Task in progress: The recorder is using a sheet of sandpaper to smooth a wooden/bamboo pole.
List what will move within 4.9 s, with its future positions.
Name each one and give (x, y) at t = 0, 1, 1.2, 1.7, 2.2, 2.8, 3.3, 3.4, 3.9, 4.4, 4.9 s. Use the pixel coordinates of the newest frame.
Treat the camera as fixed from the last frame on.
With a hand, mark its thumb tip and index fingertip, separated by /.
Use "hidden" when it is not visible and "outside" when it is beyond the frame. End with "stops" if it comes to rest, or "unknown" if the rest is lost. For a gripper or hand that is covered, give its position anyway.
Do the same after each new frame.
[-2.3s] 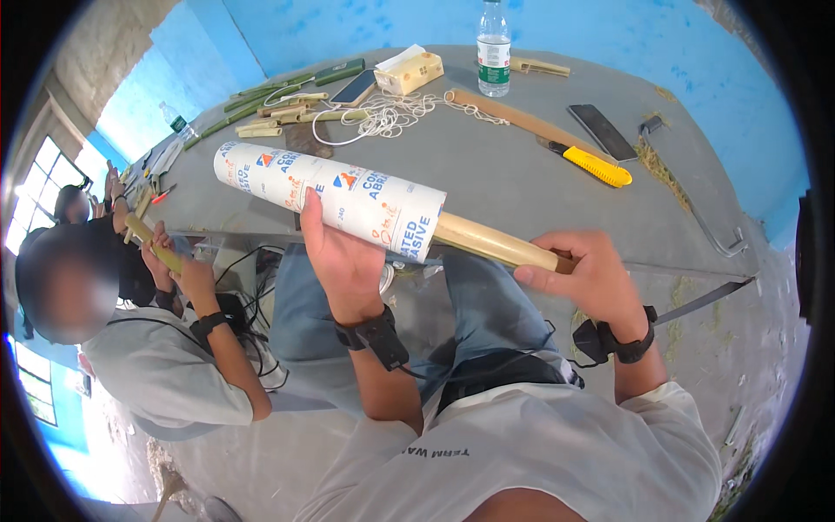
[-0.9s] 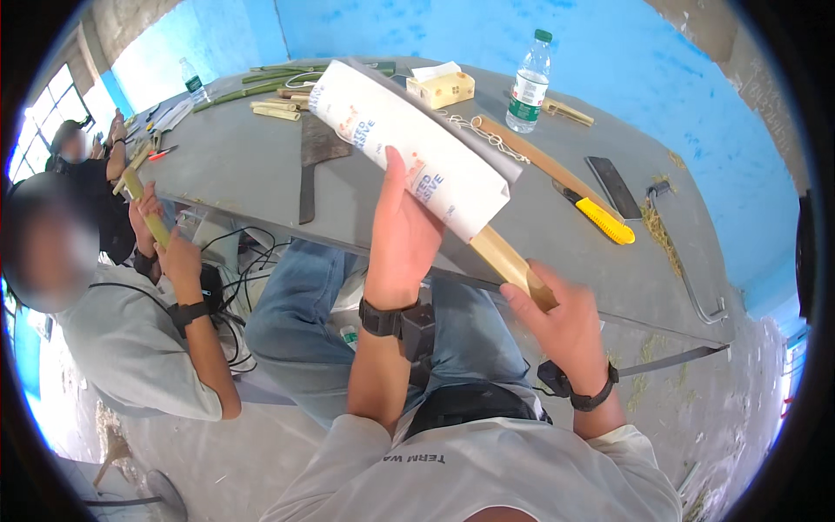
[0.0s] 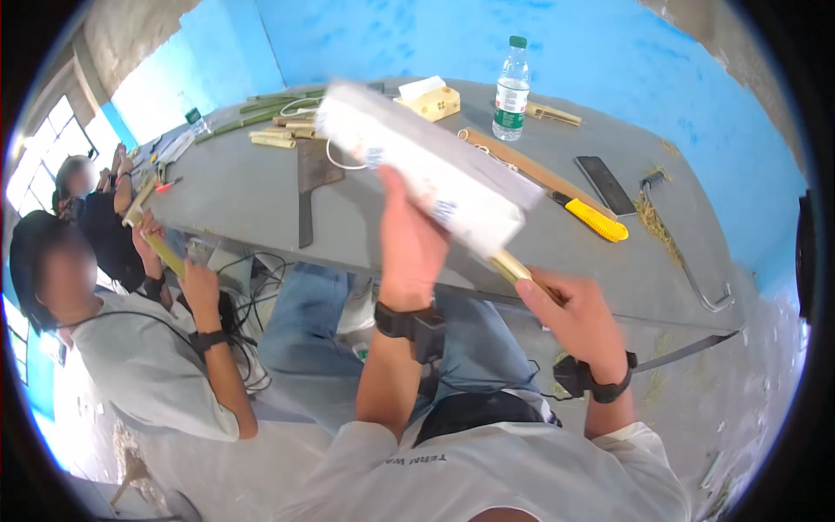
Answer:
white printed sandpaper sheet: (424, 167) (415, 195) (430, 195) (427, 182) (447, 170) (496, 158) (498, 168) (498, 166) (495, 172) (507, 172) (483, 172)
split bamboo piece: (511, 269) (520, 280) (533, 280) (527, 280) (543, 278) (572, 271) (566, 262) (566, 264) (563, 266) (575, 265) (560, 275)
left hand: (374, 167)/(411, 146) (337, 165)/(373, 145) (346, 162)/(390, 146) (355, 169)/(398, 142) (421, 187)/(462, 166) (458, 249)/(449, 219) (254, 386)/(256, 316) (268, 377)/(272, 308) (309, 389)/(315, 340) (304, 383)/(307, 342) (297, 297)/(304, 252)
right hand: (523, 290)/(527, 288) (524, 306)/(531, 285) (531, 306)/(536, 289) (519, 304)/(531, 285) (517, 288)/(540, 275) (549, 271)/(553, 255) (549, 266)/(551, 258) (549, 268)/(550, 259) (543, 268)/(544, 257) (549, 269)/(551, 264) (542, 280)/(546, 265)

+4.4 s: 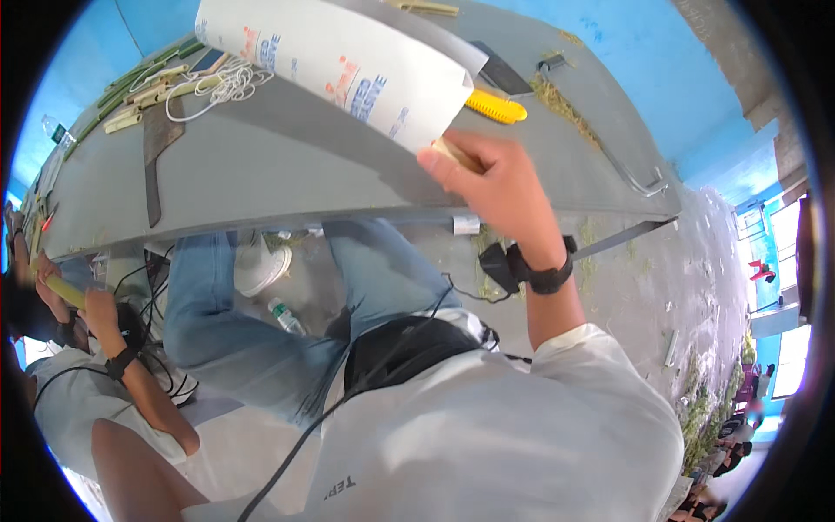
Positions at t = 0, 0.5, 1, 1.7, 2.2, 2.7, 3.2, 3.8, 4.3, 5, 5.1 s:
white printed sandpaper sheet: (342, 63) (311, 70) (333, 53) (337, 59) (331, 41) (225, 110) (204, 97) (204, 167) (253, 224) (257, 134) (254, 142)
split bamboo piece: (454, 153) (436, 168) (461, 164) (458, 164) (466, 159) (400, 173) (370, 146) (409, 201) (379, 189) (342, 175) (394, 174)
left hand: (125, 411)/(107, 359) (50, 314)/(39, 254) unknown
right hand: (418, 163)/(424, 160) (410, 178)/(416, 161) (431, 162)/(442, 172) (435, 167)/(444, 177) (432, 162)/(438, 158) (379, 200)/(392, 151) (369, 182)/(382, 145) (393, 216)/(379, 167) (410, 220)/(407, 185) (400, 214)/(413, 183) (399, 211)/(412, 179)

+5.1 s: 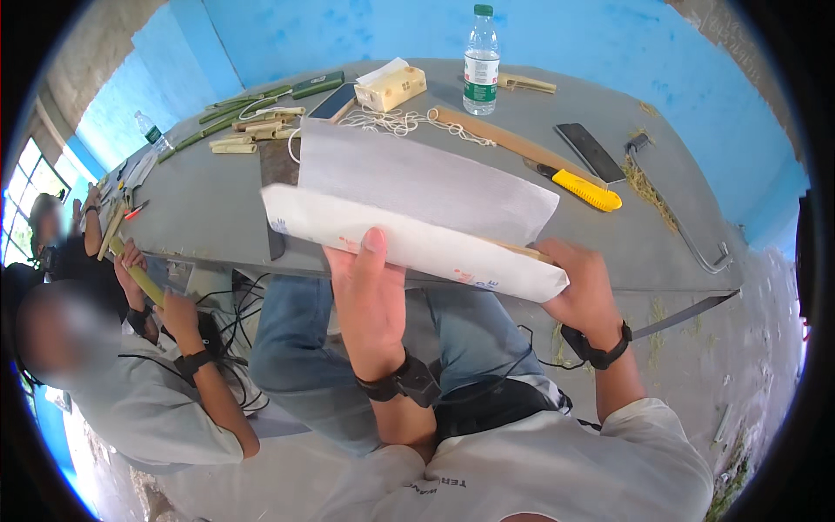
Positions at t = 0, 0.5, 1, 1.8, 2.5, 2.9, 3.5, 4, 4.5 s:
white printed sandpaper sheet: (415, 209) (414, 214) (415, 197) (409, 208) (399, 237) (404, 166) (343, 220) (312, 270) (342, 285)
split bamboo piece: (522, 252) (427, 236) (439, 234) (416, 238) (414, 223) (400, 182) (504, 252) (476, 281) (497, 280)
left hand: (349, 236)/(348, 194) (364, 249)/(353, 199) (374, 238)/(362, 197) (298, 245)/(331, 184) (362, 268)/(385, 194) (466, 228)/(410, 188) (317, 214)/(348, 181) (267, 262)/(324, 200) (290, 276)/(317, 208)
right hand: (522, 286)/(536, 259) (518, 285)/(539, 261) (525, 284)/(540, 260) (518, 290)/(539, 263) (511, 290)/(538, 267) (487, 265)/(515, 248) (497, 271)/(532, 259) (495, 308)/(527, 290) (489, 308)/(518, 293)

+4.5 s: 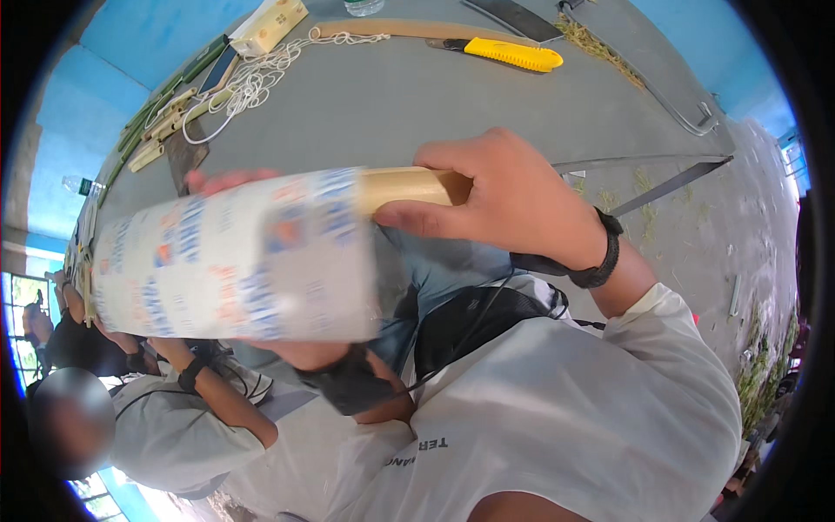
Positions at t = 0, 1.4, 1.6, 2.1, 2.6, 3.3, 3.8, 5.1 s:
white printed sandpaper sheet: (237, 258) (261, 291) (203, 319) (274, 303) (267, 293) (340, 231) (250, 249) (265, 232)
split bamboo piece: (404, 188) (404, 200) (321, 214) (437, 295) (431, 214) (554, 196) (443, 204) (439, 206)
left hand: (174, 277)/(191, 191) (180, 298)/(194, 244) (172, 294)/(179, 267) (226, 249)/(226, 251) (195, 258)/(197, 235) (262, 223)/(281, 148) (220, 249)/(245, 185) (255, 232)/(270, 174)
right hand: (398, 227)/(444, 195) (387, 244)/(398, 195) (417, 174)/(403, 141) unknown

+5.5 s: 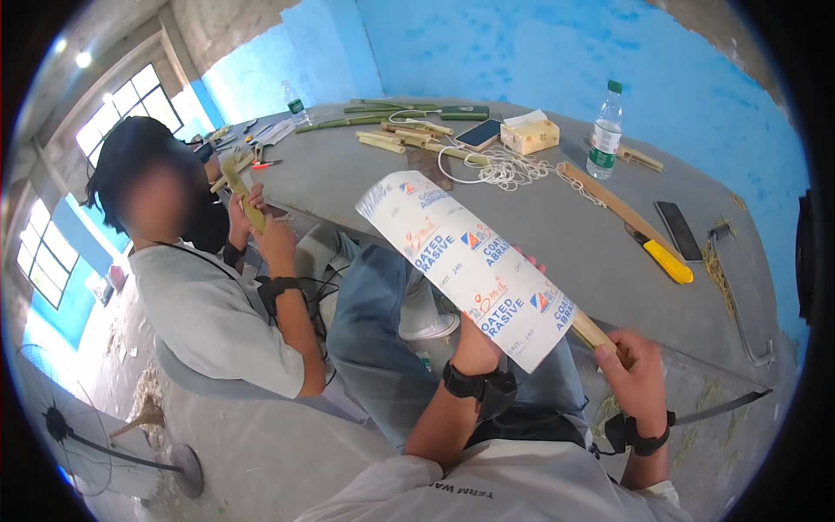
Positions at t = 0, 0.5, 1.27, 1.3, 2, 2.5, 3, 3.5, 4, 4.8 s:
white printed sandpaper sheet: (470, 268) (506, 227) (479, 225) (480, 229) (476, 242) (495, 249) (465, 252) (448, 263) (499, 262) (509, 273)
split bamboo piece: (591, 333) (558, 248) (558, 338) (558, 339) (567, 366) (571, 359) (561, 346) (547, 353) (597, 359) (599, 365)
left hand: (470, 261)/(505, 244) (474, 249)/(500, 232) (427, 220)/(465, 190) (425, 218)/(463, 187) (403, 254)/(488, 170) (416, 256)/(493, 199) (406, 238)/(459, 215) (390, 254)/(440, 225) (432, 250)/(489, 226) (454, 256)/(510, 239)
right hand: (597, 350)/(603, 353) (604, 331)/(615, 332) (572, 356)/(581, 356) (572, 357)/(580, 359) (584, 351)/(561, 397) (569, 362)/(564, 378) (569, 372)/(575, 355) (551, 377)/(557, 360) (567, 363)/(572, 342) (589, 378)/(596, 355)

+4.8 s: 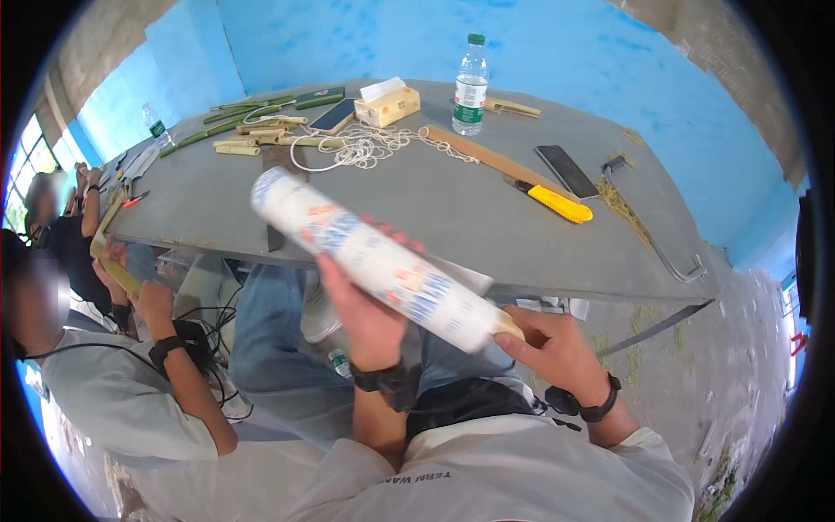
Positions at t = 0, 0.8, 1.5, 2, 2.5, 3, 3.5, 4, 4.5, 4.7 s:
white printed sandpaper sheet: (374, 258) (316, 273) (322, 278) (361, 270) (329, 294) (314, 284) (362, 278) (320, 280) (385, 279) (310, 288)
split bamboo piece: (508, 328) (466, 318) (476, 324) (500, 331) (480, 349) (459, 342) (496, 339) (459, 338) stops
left hand: (310, 256)/(368, 221) (264, 275)/(309, 234) (269, 281)/(317, 238) (290, 273)/(339, 233) (261, 298)/(302, 245) (265, 284)/(301, 242) (292, 279)/(325, 246) (274, 278)/(308, 246) (302, 282)/(344, 245) (255, 288)/(288, 254)
right hand: (500, 345)/(501, 317) (494, 344)/(495, 320) (496, 349)/(495, 326) (492, 349)/(491, 331) (474, 359)/(467, 344) (488, 356)/(481, 341) (482, 350)/(473, 343) (489, 343)/(484, 350) (499, 347)/(488, 347) (504, 347)/(492, 344)

